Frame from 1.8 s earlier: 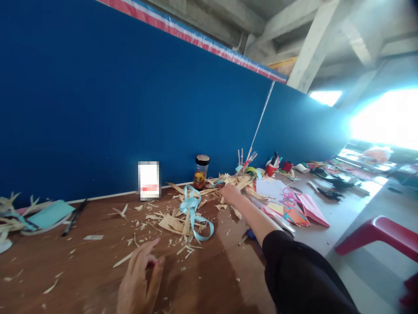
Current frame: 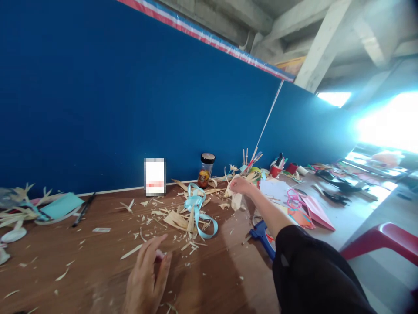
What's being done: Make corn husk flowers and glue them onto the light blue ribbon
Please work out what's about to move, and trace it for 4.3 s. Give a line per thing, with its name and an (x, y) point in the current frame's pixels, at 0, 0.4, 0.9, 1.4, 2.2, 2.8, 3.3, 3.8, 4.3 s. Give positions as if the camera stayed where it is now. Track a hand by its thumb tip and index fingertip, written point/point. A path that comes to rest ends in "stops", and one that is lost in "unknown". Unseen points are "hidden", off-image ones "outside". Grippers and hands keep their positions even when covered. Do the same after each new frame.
light blue ribbon: (198, 208) (198, 208) (198, 211) (214, 194) (227, 193) (232, 197) (232, 191) stops
long corn husk strip: (182, 186) (182, 186) (182, 186) (182, 186) (182, 186) (182, 186) (182, 186) (178, 185) (160, 179)
right hand: (230, 191)/(230, 189) (224, 190)/(224, 187) (200, 201)/(197, 199) (228, 176)/(227, 176) (239, 173)/(238, 168) (223, 187)/(224, 183) (200, 195)/(200, 190) (191, 198)/(191, 194) (185, 196)/(183, 198)

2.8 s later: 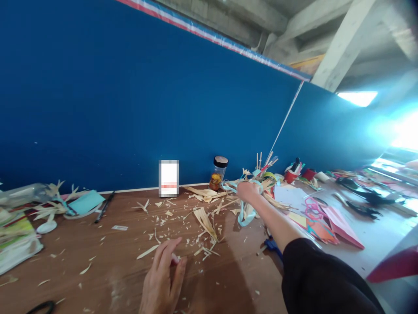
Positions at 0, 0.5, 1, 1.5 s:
long corn husk strip: (200, 192) (200, 192) (193, 187) (175, 180)
right hand: (236, 192)/(237, 188) (212, 198)/(212, 193) (203, 201)/(203, 197) (198, 199)/(196, 201)

